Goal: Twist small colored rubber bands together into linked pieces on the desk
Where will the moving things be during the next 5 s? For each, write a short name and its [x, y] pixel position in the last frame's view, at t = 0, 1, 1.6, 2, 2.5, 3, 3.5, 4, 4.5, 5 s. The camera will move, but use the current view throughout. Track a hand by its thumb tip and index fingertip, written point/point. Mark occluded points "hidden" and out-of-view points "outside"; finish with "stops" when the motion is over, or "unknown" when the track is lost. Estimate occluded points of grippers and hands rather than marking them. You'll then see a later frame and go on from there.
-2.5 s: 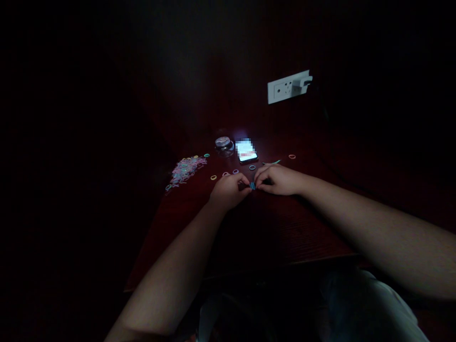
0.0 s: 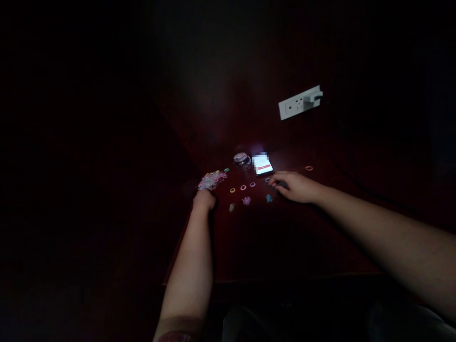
left hand: [217, 195]/[213, 190] [263, 193]/[262, 189] [263, 192]/[260, 188] [263, 191]/[259, 188] [261, 191]/[259, 189] [265, 195]/[264, 188] [263, 193]/[261, 187] [263, 192]/[265, 190] [261, 192]/[262, 190] [260, 192]/[261, 191]

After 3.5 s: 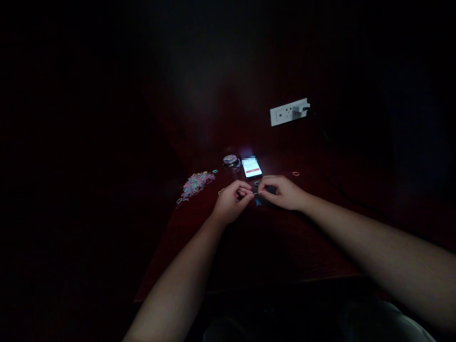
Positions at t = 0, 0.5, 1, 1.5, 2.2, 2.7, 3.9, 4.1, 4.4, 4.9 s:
small pale rubber band: [256, 194] [256, 193] [256, 193] [256, 192] [256, 194] [229, 186] hidden hidden hidden hidden
left hand: [253, 196]/[252, 189] [253, 195]/[255, 192] [252, 194]/[253, 192] [250, 194]/[251, 194] [251, 194]/[252, 195] [227, 187]/[228, 187] [214, 207]/[214, 205] [223, 210]/[219, 206] [220, 208]/[217, 205] [221, 208]/[218, 205]
right hand: [261, 193]/[261, 196] [261, 193]/[261, 196] [263, 194]/[260, 195] [262, 193]/[261, 195] [263, 194]/[262, 197] [265, 187]/[261, 187] [280, 165]/[276, 179] [280, 166]/[276, 179] [276, 173]/[277, 181] [276, 194]/[279, 191]

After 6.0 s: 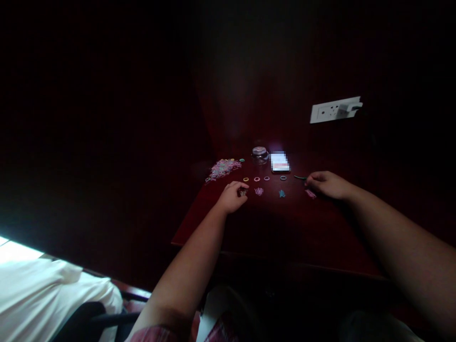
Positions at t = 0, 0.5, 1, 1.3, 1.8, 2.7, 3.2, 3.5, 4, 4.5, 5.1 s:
left hand: [243, 197]/[248, 187] [246, 197]/[249, 189] [237, 188]/[238, 182] [236, 187]/[233, 181] [235, 186]/[234, 181] [226, 182]/[221, 179] [221, 180]/[220, 179] [222, 179]/[218, 177] [221, 178]/[220, 178] stops

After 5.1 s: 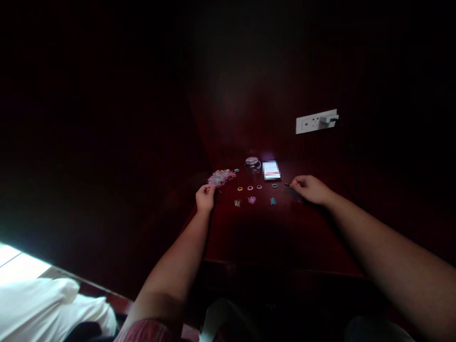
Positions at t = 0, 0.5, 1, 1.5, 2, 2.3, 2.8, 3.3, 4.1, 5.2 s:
small purple rubber band: [215, 188] [274, 187] [274, 186] [274, 186] [272, 185] [273, 186] [272, 189] [273, 186] stops
left hand: [215, 186]/[215, 187] [274, 185]/[275, 185] [271, 188]/[272, 186] [271, 188]/[272, 185] [267, 187]/[269, 185] [268, 186]/[269, 185] [269, 188]/[270, 186] [269, 188]/[270, 187] [269, 188]/[269, 187] [247, 178]/[247, 179]
right hand: [289, 186]/[293, 191] [274, 190]/[275, 190] [276, 189]/[276, 193] [277, 186]/[277, 192] stops

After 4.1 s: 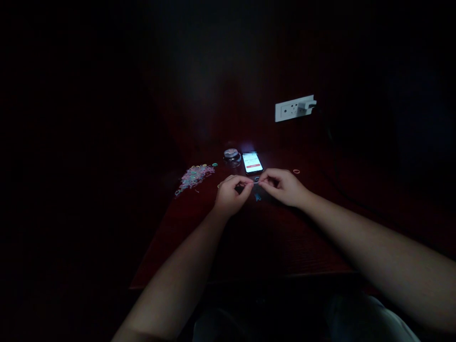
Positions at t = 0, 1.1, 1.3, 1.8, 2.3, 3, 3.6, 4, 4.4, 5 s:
small purple rubber band: [256, 183] [259, 182] [259, 184] [260, 183] [256, 189] [256, 190] [235, 188] hidden hidden hidden
left hand: [252, 185]/[253, 184] [226, 175]/[227, 175] [221, 193]/[212, 195] [219, 202]/[219, 201] [253, 190]/[255, 195] [252, 191]/[253, 191] [233, 190]/[236, 190] [234, 194]/[239, 192] [227, 200]/[240, 193] [231, 197]/[241, 197]
right hand: [259, 185]/[261, 187] [261, 185]/[262, 186] [261, 186]/[262, 187] [261, 185]/[263, 187] [258, 190]/[258, 192] [258, 191]/[257, 189] [266, 181]/[266, 180] [268, 176]/[269, 176] stops

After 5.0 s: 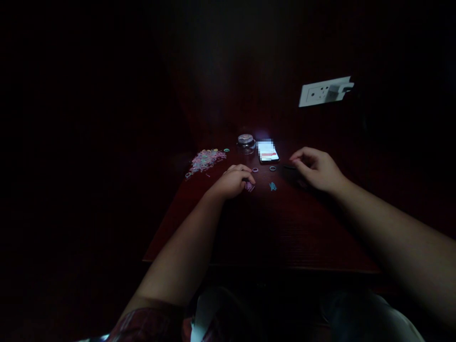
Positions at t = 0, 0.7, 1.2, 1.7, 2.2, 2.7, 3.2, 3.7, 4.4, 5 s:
left hand: [243, 183]/[254, 184] [251, 183]/[256, 179] [256, 186]/[248, 179] [254, 196]/[251, 180] [254, 193]/[256, 183] [255, 191]/[258, 182] [242, 193]/[247, 179] [245, 180]/[250, 177] [240, 178]/[250, 176] [244, 183]/[255, 180]

